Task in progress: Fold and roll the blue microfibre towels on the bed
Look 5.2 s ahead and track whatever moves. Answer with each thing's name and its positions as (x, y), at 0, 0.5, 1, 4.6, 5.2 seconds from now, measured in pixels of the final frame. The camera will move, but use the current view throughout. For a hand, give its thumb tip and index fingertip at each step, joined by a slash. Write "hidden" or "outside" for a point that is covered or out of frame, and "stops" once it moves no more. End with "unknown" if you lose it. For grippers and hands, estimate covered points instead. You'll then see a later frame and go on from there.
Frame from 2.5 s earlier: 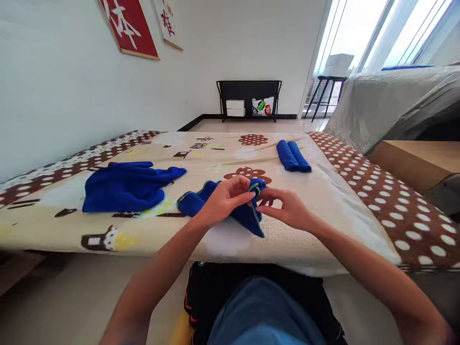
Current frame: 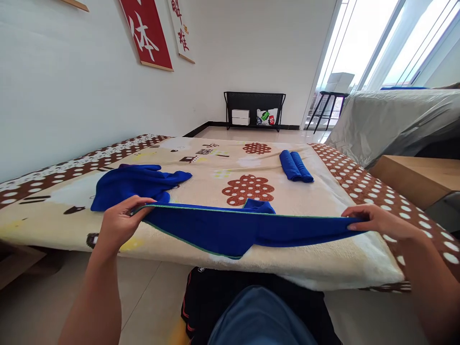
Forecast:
blue microfibre towel with green trim: (250, 227) (253, 231) (256, 226) (266, 220) (266, 220)
left hand: (156, 207)/(155, 204) (160, 222)/(163, 218) (134, 207)/(135, 202) (158, 249)/(165, 243) (258, 235)/(261, 221)

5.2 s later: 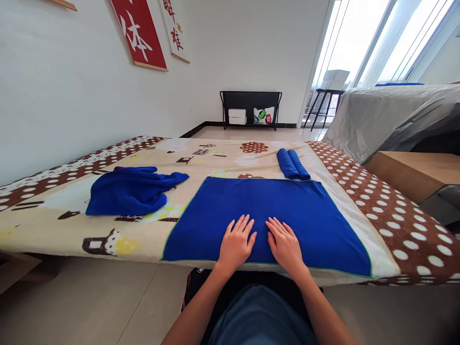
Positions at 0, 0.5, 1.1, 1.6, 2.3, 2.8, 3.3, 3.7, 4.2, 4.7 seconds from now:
left hand: (256, 234)/(258, 220) (190, 234)/(190, 221) (261, 211)/(263, 201) (222, 187)/(219, 182) (258, 186)/(256, 180) (217, 181)/(215, 177) (259, 185)/(257, 179) (217, 182)/(213, 178) (260, 197)/(260, 189) (214, 218)/(213, 205)
right hand: (271, 234)/(263, 223) (341, 240)/(338, 227) (263, 218)/(258, 206) (306, 188)/(307, 184) (272, 188)/(271, 182) (316, 189)/(316, 186) (273, 187)/(271, 182) (320, 189)/(321, 185) (262, 201)/(261, 193) (320, 217)/(319, 207)

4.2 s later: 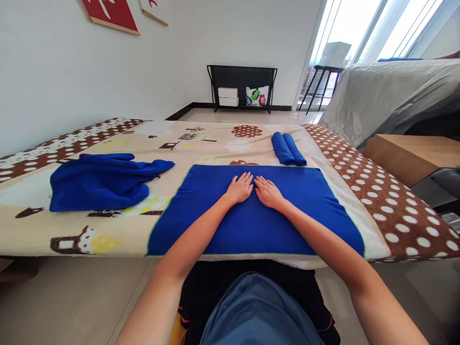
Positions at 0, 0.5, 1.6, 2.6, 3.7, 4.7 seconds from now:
left hand: (253, 186)/(253, 177) (202, 210)/(202, 195) (222, 225)/(220, 211) (248, 213)/(248, 199) (201, 194)/(198, 183) (212, 170)/(208, 164)
right hand: (255, 190)/(254, 180) (314, 204)/(314, 194) (293, 225)/(290, 216) (260, 213)/(258, 202) (318, 196)/(318, 188) (307, 173)/(307, 168)

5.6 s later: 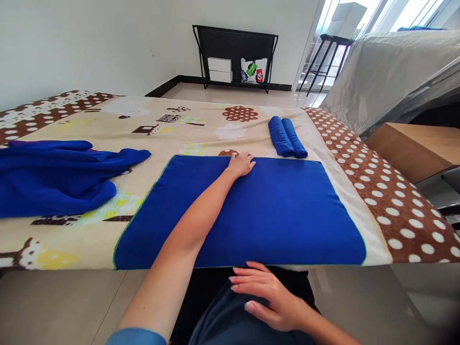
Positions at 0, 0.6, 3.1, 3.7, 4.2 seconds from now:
blue microfibre towel with green trim: (246, 207) (247, 208) (246, 109) (236, 125) (238, 138)
left hand: (255, 162)/(254, 158) (253, 157)/(251, 157) outside (32, 1)/outside (110, 43)/(107, 47)
right hand: (248, 306)/(232, 289) (261, 272)/(251, 271) unknown

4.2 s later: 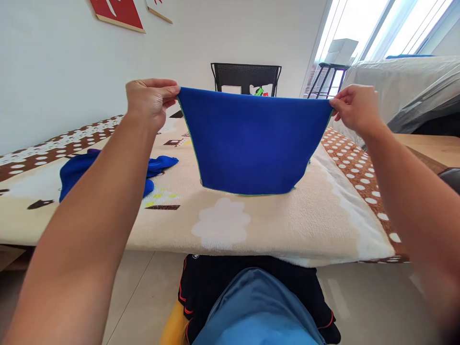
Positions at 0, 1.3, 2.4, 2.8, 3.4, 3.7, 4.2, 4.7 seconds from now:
blue microfibre towel with green trim: (253, 141) (251, 206) stops
left hand: (178, 88)/(173, 89) (186, 241)/(184, 236) (252, 217)/(252, 204) (252, 218)/(252, 205) (251, 236)/(244, 210) (226, 240)/(221, 214) (230, 244)/(237, 221) (248, 233)/(250, 216)
right hand: (340, 91)/(342, 110) (326, 242)/(322, 241) (257, 217)/(251, 205) (258, 218)/(253, 209) (276, 218)/(270, 210) (295, 221)/(291, 212) (269, 229)/(266, 216) (257, 236)/(249, 221)

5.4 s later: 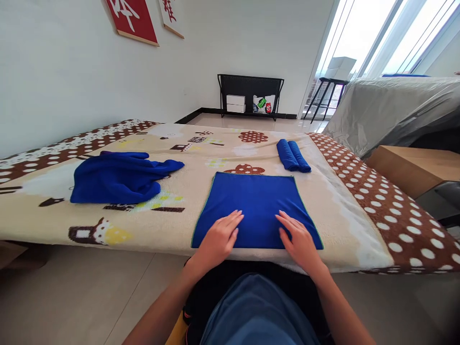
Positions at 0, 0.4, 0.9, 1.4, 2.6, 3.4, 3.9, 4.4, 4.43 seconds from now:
left hand: (237, 230)/(246, 215) (224, 208)/(222, 194) (248, 192)/(252, 183) (230, 180)/(222, 173) (229, 180)/(222, 174) (213, 240)/(220, 224) (193, 245)/(204, 239) (186, 243)/(191, 242) (185, 244)/(191, 242)
right hand: (280, 229)/(274, 216) (289, 212)/(292, 199) (254, 195)/(252, 186) (284, 183)/(285, 177) (284, 183)/(286, 177) (305, 243)/(298, 227) (317, 248)/(310, 233) (322, 249)/(314, 245) (322, 250)/(314, 246)

